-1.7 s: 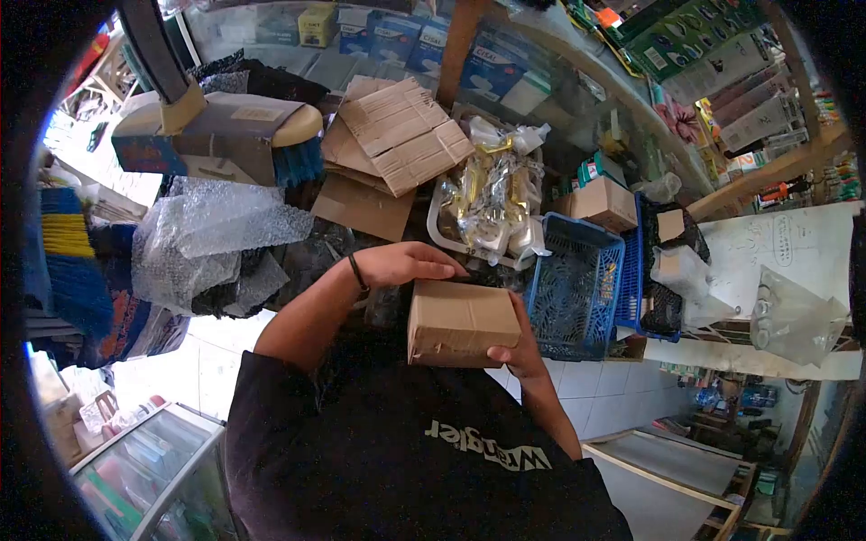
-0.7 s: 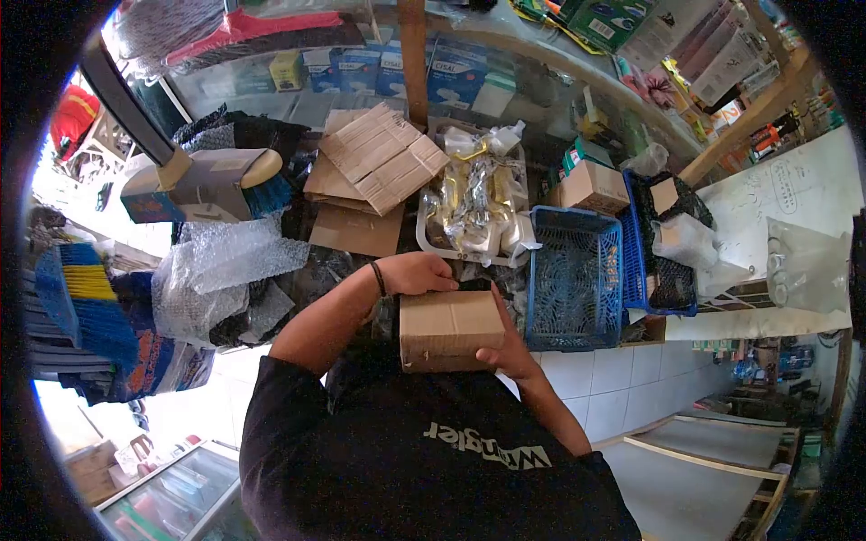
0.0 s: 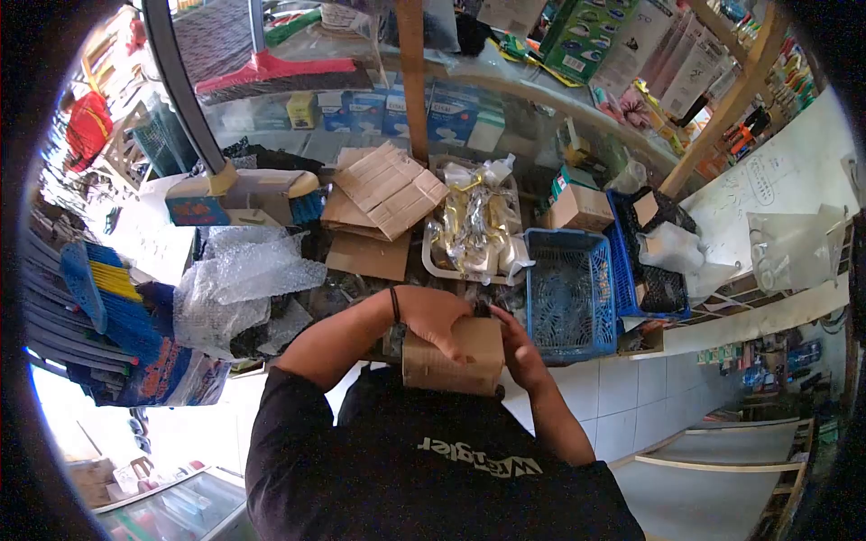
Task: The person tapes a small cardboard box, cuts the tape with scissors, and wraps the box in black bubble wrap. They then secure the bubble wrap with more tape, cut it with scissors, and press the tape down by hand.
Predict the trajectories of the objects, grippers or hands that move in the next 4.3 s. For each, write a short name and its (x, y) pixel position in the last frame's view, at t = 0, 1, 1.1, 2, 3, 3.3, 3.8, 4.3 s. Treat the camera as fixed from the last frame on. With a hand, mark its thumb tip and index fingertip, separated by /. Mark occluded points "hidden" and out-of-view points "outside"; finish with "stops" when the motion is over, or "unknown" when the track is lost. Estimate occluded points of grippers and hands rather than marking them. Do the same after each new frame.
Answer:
small taped cardboard box: (453, 356) (468, 435) (472, 443) (462, 432) (442, 405) (462, 359) (455, 318) (454, 317)
black bubble wrap sheet: (480, 310) (469, 391) (473, 401) (463, 388) (429, 351) (396, 367) (386, 358) (387, 348)
left hand: (454, 364)/(462, 323) (483, 443)/(458, 395) (487, 450)/(459, 409) (463, 432)/(452, 394) (417, 355)/(419, 364) (390, 343)/(395, 343) (376, 343)/(374, 342) (376, 345)/(368, 337)
right hand: (518, 353)/(498, 306) (508, 440)/(498, 391) (511, 445)/(501, 397) (502, 429)/(494, 394) (489, 413)/(474, 353) (505, 359)/(490, 327) (486, 320)/(482, 309) (488, 316)/(490, 307)

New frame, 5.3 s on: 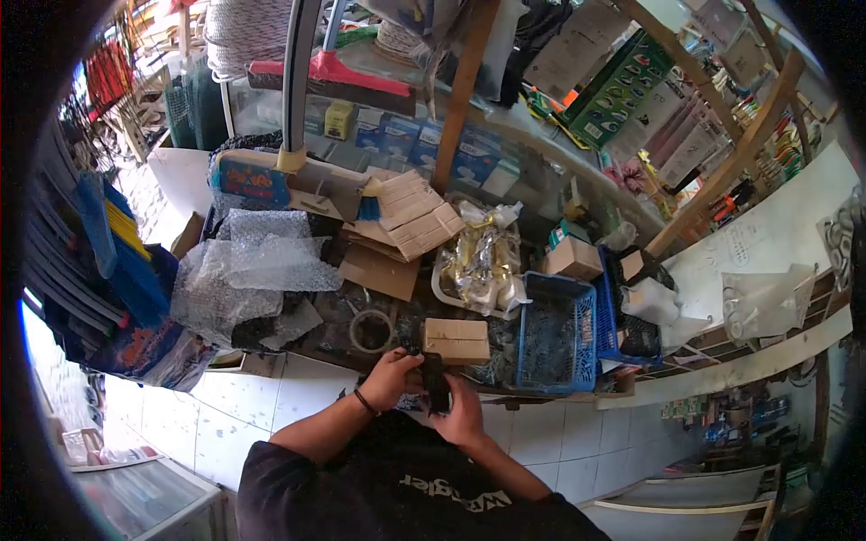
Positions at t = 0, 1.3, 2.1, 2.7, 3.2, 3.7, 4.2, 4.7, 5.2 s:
small taped cardboard box: (456, 341) (456, 341) (456, 341) (456, 341) (456, 341) (454, 339) (500, 374) (456, 394) (460, 393)
black bubble wrap sheet: (434, 383) (418, 455) (324, 438) (419, 422) (421, 397) (405, 375) (411, 356) (426, 355) (447, 351)
left hand: (419, 356)/(420, 357) (397, 434)/(395, 428) (292, 408)/(293, 408) (411, 404)/(405, 393) (397, 378)/(396, 374) (384, 353)/(388, 356) (389, 336)/(393, 339) (418, 343)/(426, 355) (438, 414)/(445, 373)
right hand: (429, 407)/(444, 381) (430, 468)/(431, 463) (354, 441)/(362, 451) (442, 420)/(445, 430) (488, 383)/(481, 383) (475, 343)/(475, 348) (521, 385)/(527, 381) (489, 408)/(479, 387) (488, 412)/(478, 388)

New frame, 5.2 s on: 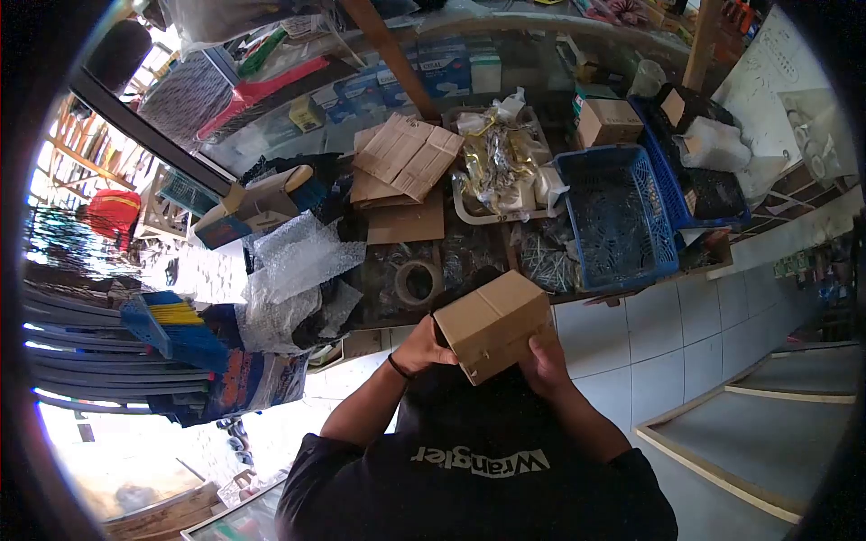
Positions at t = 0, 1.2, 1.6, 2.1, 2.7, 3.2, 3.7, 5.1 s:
small taped cardboard box: (492, 326) (483, 346) (489, 365) (485, 371) (476, 368) (470, 374) (478, 365) (488, 317)
black bubble wrap sheet: (467, 284) hidden (498, 316) (501, 325) (491, 319) (493, 317) (509, 312) (508, 363)
left hand: (455, 360)/(475, 307) (437, 374)/(443, 295) (440, 398)/(455, 318) (433, 407)/(454, 326) (418, 403)/(445, 322) (450, 378)/(473, 314) (467, 382)/(489, 313) (480, 326)/(484, 262)
right hand: (534, 338)/(526, 309) (547, 313)/(522, 298) (529, 319)/(519, 319) (539, 337)/(525, 333) (529, 393)/(522, 323) (523, 386)/(517, 319) (557, 324)/(519, 305) (558, 317)/(515, 313)

